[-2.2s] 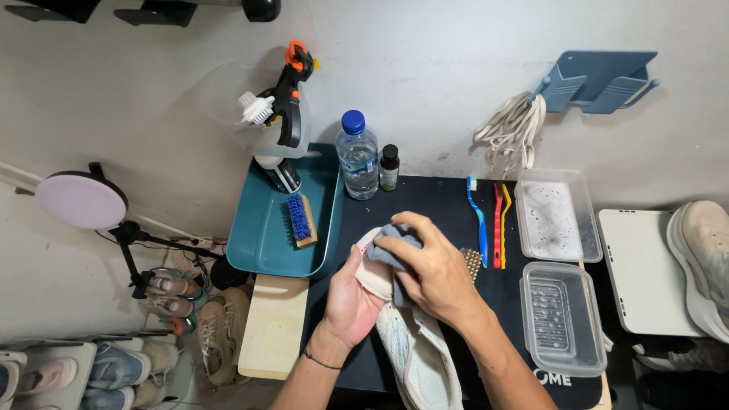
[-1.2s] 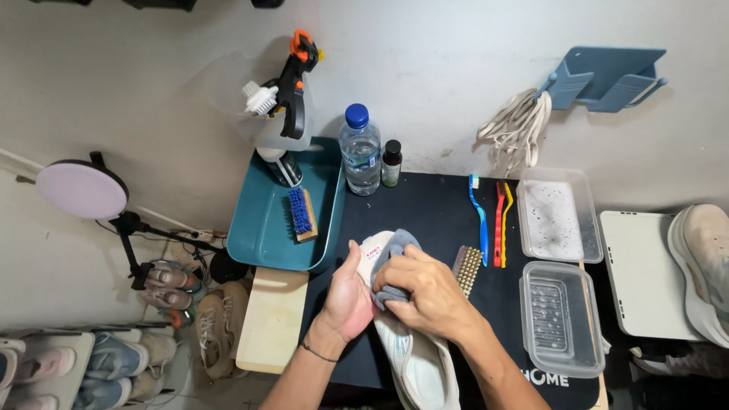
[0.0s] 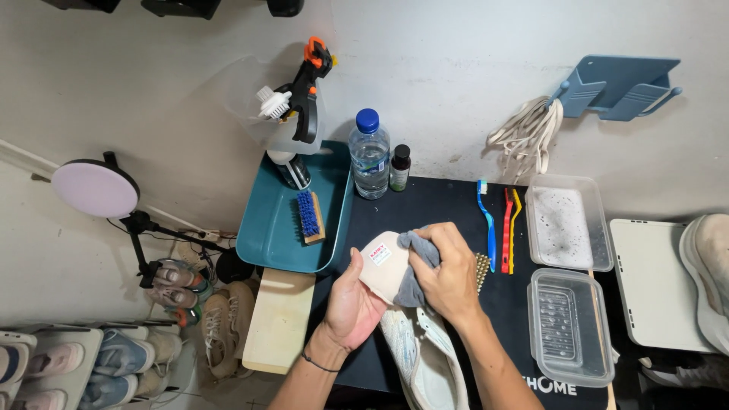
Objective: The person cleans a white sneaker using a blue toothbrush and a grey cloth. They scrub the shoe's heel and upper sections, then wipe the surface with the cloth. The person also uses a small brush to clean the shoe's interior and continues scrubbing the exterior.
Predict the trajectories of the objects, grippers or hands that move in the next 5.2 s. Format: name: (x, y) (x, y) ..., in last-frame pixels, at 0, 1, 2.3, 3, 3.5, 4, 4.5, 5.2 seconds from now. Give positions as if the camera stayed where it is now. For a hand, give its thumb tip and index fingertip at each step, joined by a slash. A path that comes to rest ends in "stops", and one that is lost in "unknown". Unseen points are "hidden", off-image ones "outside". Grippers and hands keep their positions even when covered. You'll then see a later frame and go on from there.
grey cloth: (419, 262) (400, 257) (413, 290) (438, 211) (445, 217) stops
left hand: (354, 246)/(399, 238) (354, 241)/(398, 235) (348, 242)/(395, 238) (352, 241)/(398, 236) (370, 265)/(378, 245) (384, 286)/(376, 257) (375, 289)/(369, 264) (378, 313)/(359, 285)
right hand: (413, 249)/(414, 240) (391, 276)/(386, 251) (406, 278)/(405, 269) (447, 213)/(436, 185) (430, 233)/(415, 227) (412, 276)/(411, 252) (429, 269)/(425, 256) (445, 302)/(501, 267)

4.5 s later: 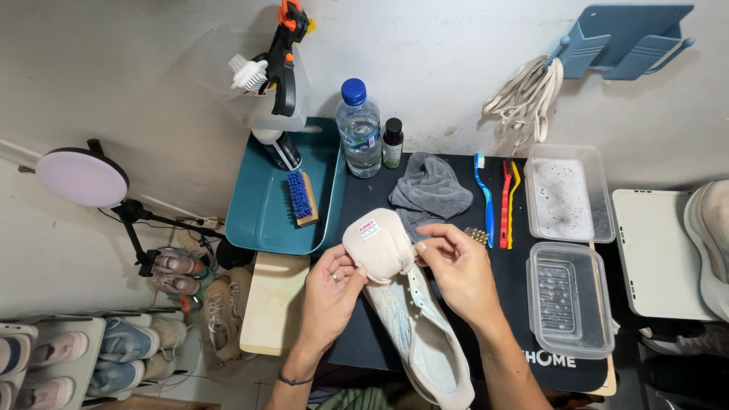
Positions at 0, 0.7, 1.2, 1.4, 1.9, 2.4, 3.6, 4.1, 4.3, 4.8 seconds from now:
white unlaced sneaker: (408, 307) (408, 309) (408, 309) (409, 307) (409, 306) (407, 299) (395, 242) (400, 240) stops
wooden brush with pale bristles: (476, 239) (469, 254) (468, 228) (469, 212) stops
left hand: (366, 269)/(360, 244) (370, 294)/(351, 265) (374, 285)/(344, 253) (373, 280)/(344, 245) (370, 263)/(348, 237) (363, 314)/(344, 269) (381, 297)/(369, 278) (383, 304)/(368, 285) (376, 293)/(374, 288) (378, 285)/(379, 290)
right hand: (421, 246)/(417, 234) (440, 280)/(497, 243) (448, 251)/(491, 218) (448, 234)/(491, 202) (429, 352)/(438, 311) (468, 282)/(456, 283) (401, 214)/(375, 186) (428, 263)/(431, 266) (416, 292)/(425, 284) (425, 293)/(435, 284)

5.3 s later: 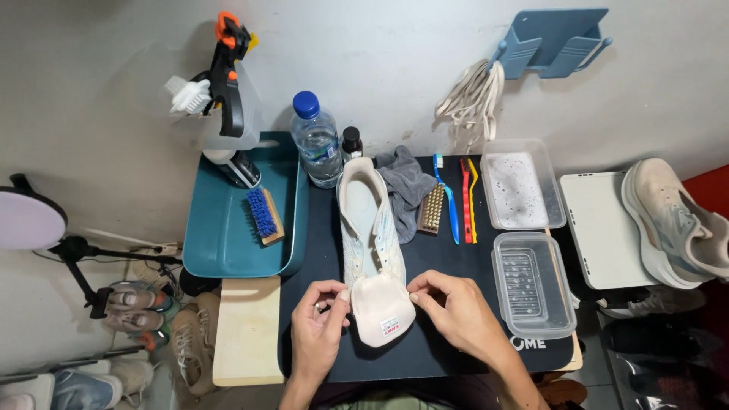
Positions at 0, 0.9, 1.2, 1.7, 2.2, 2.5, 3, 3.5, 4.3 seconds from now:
blue toothbrush: (449, 197) (453, 191) (484, 216) (570, 322) (568, 335) (553, 324) (560, 327) (582, 331) (577, 331)
left hand: (346, 294)/(348, 293) (345, 303)/(346, 295) (440, 322)/(440, 307) (521, 307)/(512, 309) (526, 304)/(518, 303) (522, 301)/(515, 302) (524, 296)/(517, 299) (528, 308)/(517, 323) (364, 315)/(342, 296)
right hand: (413, 293)/(410, 300) (460, 205)/(466, 216) (490, 233)/(483, 227) (572, 340)/(570, 325) (572, 350)/(569, 338) (566, 336)/(560, 332) (565, 336)/(561, 331) (584, 351)/(583, 338) (578, 344)/(582, 335)

